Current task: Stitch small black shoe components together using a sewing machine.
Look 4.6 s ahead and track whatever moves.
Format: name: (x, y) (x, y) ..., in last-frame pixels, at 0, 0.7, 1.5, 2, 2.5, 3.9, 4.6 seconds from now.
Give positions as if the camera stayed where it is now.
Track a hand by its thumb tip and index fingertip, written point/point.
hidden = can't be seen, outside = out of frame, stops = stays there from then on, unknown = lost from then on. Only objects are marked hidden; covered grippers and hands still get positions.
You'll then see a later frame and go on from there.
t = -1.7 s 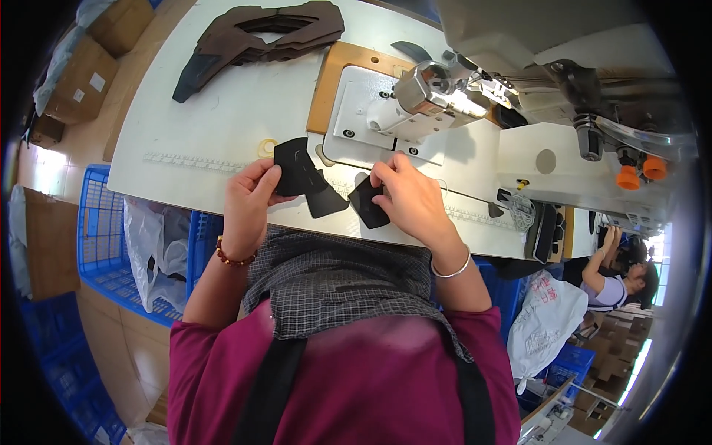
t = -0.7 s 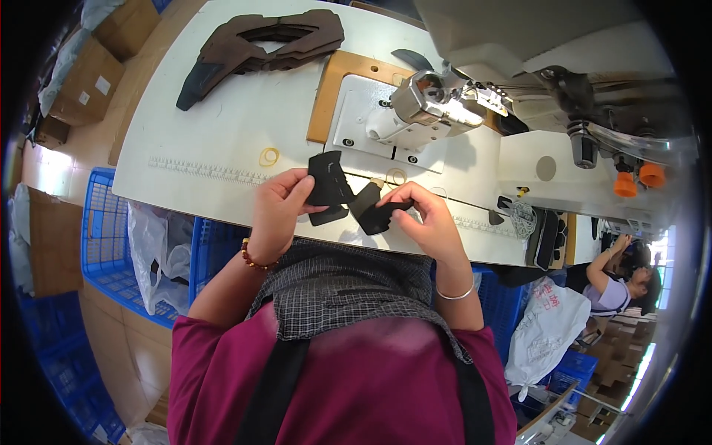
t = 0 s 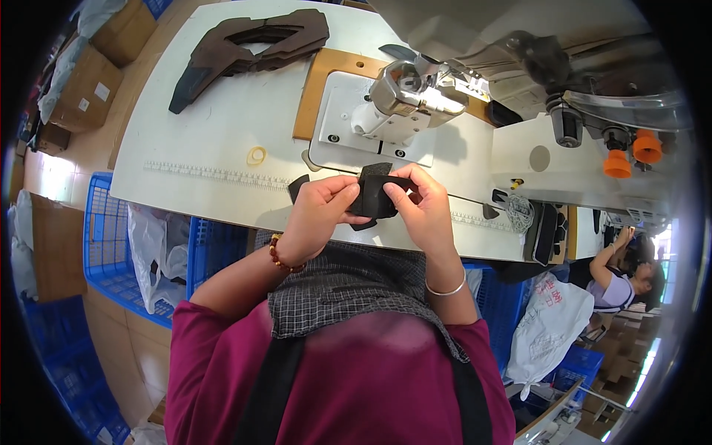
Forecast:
black fabric pieces with stitch marks: (375, 171) (377, 170) (370, 172) (343, 185) (345, 188) (346, 181) (264, 171)
single black fabric piece: (377, 196) (373, 195) (370, 197) (401, 193) (390, 176) (358, 193) (367, 201)
left hand: (354, 186)/(368, 183) (356, 186)/(370, 181) (352, 185)/(366, 183) (328, 177)/(338, 176) (326, 177)/(342, 178) (329, 176)/(350, 181) (239, 167)/(257, 163)
right hand: (385, 188)/(388, 184) (383, 186)/(388, 185) (378, 189)/(383, 184) (404, 184)/(406, 176) (397, 187)/(401, 179) (371, 210)/(363, 203) (388, 215)/(384, 209)

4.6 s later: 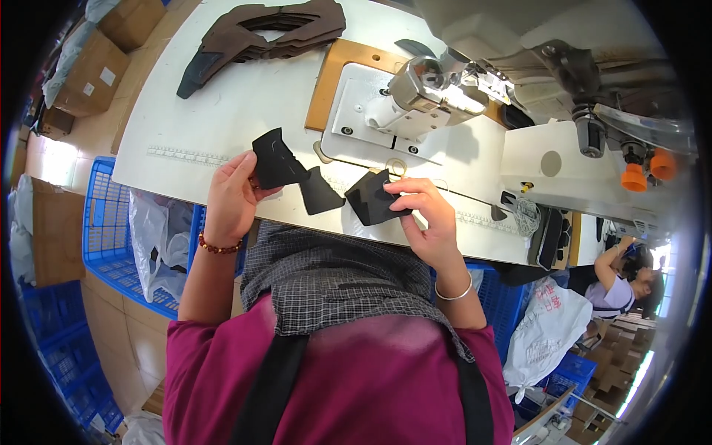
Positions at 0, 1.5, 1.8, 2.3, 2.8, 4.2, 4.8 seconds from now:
black fabric pieces with stitch marks: (276, 160) (247, 172) stops
small black fabric stack: (320, 194) (320, 194) (331, 194) (338, 190) (350, 171) hidden hidden
stack of black shoe pieces: (365, 204) (370, 202) (367, 197) (365, 200) (371, 186) (378, 177) (368, 175)
left hand: (251, 155)/(270, 152) (303, 207)/(309, 194) (305, 206)/(323, 193) (316, 193)/(332, 179) (346, 179)/(355, 170) (364, 177)/(378, 183) (350, 181)/(364, 173)
right hand: (402, 213)/(399, 207) (373, 193)/(375, 180) (377, 211)/(395, 192) (365, 217)/(381, 205) (365, 211)/(382, 181) (389, 189)/(403, 184) (371, 197)/(390, 184)

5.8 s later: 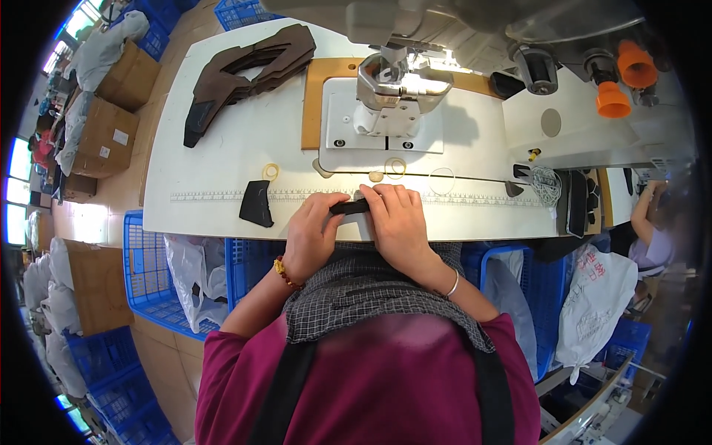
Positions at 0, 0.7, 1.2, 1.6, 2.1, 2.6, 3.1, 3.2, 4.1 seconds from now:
stack of black shoe pieces: (350, 207) (360, 207) (350, 204) (357, 200) (341, 209) (350, 201) (370, 212) (367, 206) (365, 173)
yellow rubber band: (395, 168) (395, 168) (395, 168) (395, 168) (395, 168) (384, 172) (389, 203) (397, 205) (369, 201)
left hand: (339, 217)/(344, 197) (339, 217)/(355, 201) (344, 206)/(339, 172) (352, 208)/(357, 197) (337, 211)/(343, 205) (344, 202)/(352, 190) (362, 211)/(370, 205) (360, 206)/(368, 200) (356, 174)/(359, 158)
right hand: (373, 211)/(367, 186) (371, 213)/(365, 188) (370, 210)/(371, 203) (374, 209)/(374, 202) (411, 189)/(414, 179) (391, 180)/(397, 177) (404, 201)/(404, 205) (411, 202)/(408, 206) (388, 241)/(385, 236)

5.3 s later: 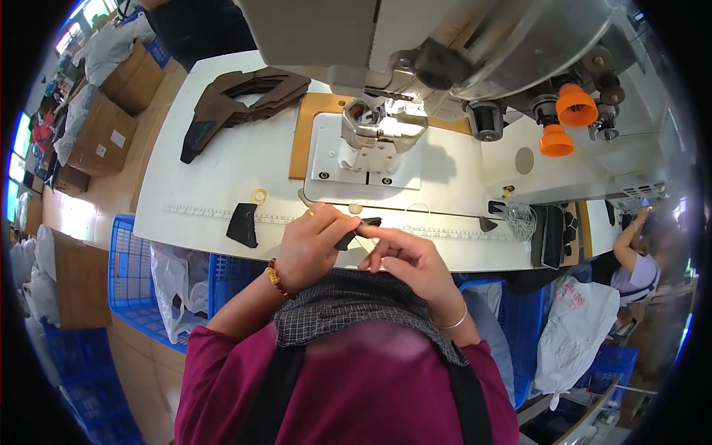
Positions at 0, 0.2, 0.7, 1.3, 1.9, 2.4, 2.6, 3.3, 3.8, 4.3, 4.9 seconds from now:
stack of black shoe pieces: (353, 231) (349, 217) (344, 207) (357, 229) (357, 232) (363, 237) (363, 236) (366, 223) (367, 225) (364, 227) (328, 208)
yellow rubber band: (360, 246) (348, 220) (354, 219) (360, 229) (366, 232) (373, 236) (369, 237) (373, 221) (375, 221) (370, 225) (374, 231)
left hand: (338, 233)/(355, 221) (343, 224)/(348, 206) (337, 211)/(344, 198) (339, 234)/(360, 215) (342, 235)/(363, 220) (352, 244)/(375, 226) (356, 241)/(374, 222) (360, 230)/(371, 209) (365, 227)/(362, 216) (357, 228)/(359, 221) (324, 206)/(327, 202)
right hand: (383, 264)/(363, 228) (364, 263)/(354, 245) (416, 235)/(399, 208) (395, 240)/(385, 211) (380, 244)/(368, 230) (374, 256)/(370, 245) (390, 238)/(395, 219) (374, 235)/(383, 223) (377, 231)/(381, 227) (375, 231)/(378, 234) (427, 222)/(427, 229)

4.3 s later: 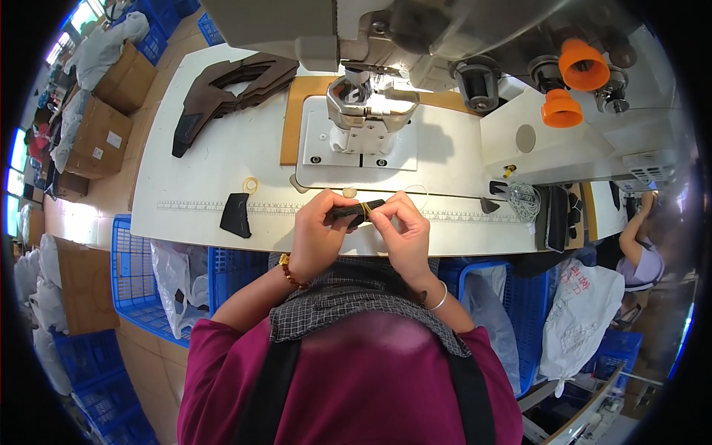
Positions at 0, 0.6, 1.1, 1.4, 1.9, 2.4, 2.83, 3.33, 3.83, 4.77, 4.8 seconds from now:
stack of black shoe pieces: (358, 211) (321, 193) (334, 214) (335, 225) (346, 221) (349, 228) (346, 232) (341, 233) (343, 229) stops
yellow rubber band: (365, 209) (369, 216) (372, 221) (361, 228) hidden hidden hidden hidden hidden hidden hidden
left hand: (352, 213)/(353, 205) (316, 191)/(320, 187) (332, 212)/(335, 203) (334, 226)/(335, 203) (338, 231)/(342, 216) (334, 221)/(344, 213) (338, 236)/(346, 218) (332, 232)/(331, 219) (336, 237)/(332, 219) (340, 235)/(336, 216) (340, 235)/(336, 215)
right hand: (371, 216)/(373, 219) (424, 205)/(424, 213) (379, 218)/(384, 217) (365, 226)/(368, 222) (351, 227)/(348, 209) (358, 226)/(345, 223) (361, 233)/(346, 220) (347, 245)/(346, 220) (353, 237)/(351, 220) (355, 229)/(353, 216) (356, 228)/(354, 216)

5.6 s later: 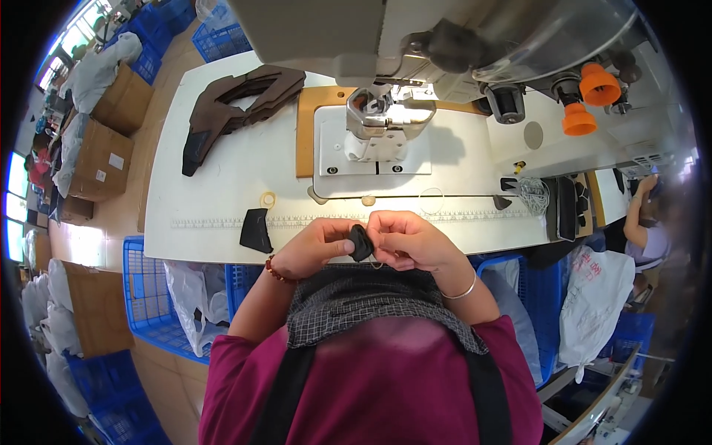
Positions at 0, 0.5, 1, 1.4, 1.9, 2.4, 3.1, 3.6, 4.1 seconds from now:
stack of black shoe pieces: (359, 243) (348, 233) (318, 203) (353, 240) (342, 205) (342, 219) (316, 202) (333, 195) (388, 216)
yellow rubber band: (376, 265) (378, 226) (347, 217) (363, 233) (355, 237) (367, 221) (366, 211) (366, 205) (385, 215)
left hand: (353, 237)/(367, 231) (342, 237)/(346, 225) (306, 202)/(323, 196) (342, 241)/(345, 228) (330, 206)/(340, 198) (326, 221)/(334, 206) (314, 201)/(319, 190) (327, 198)/(340, 189) (380, 220)/(387, 203)
right hand: (377, 237)/(378, 240) (408, 233)/(403, 224) (395, 235)/(383, 221) (405, 214)/(376, 183) (373, 248)/(374, 246) (420, 212)/(392, 174) (369, 242)/(359, 231) (416, 218)/(409, 194) (438, 215)/(417, 180)

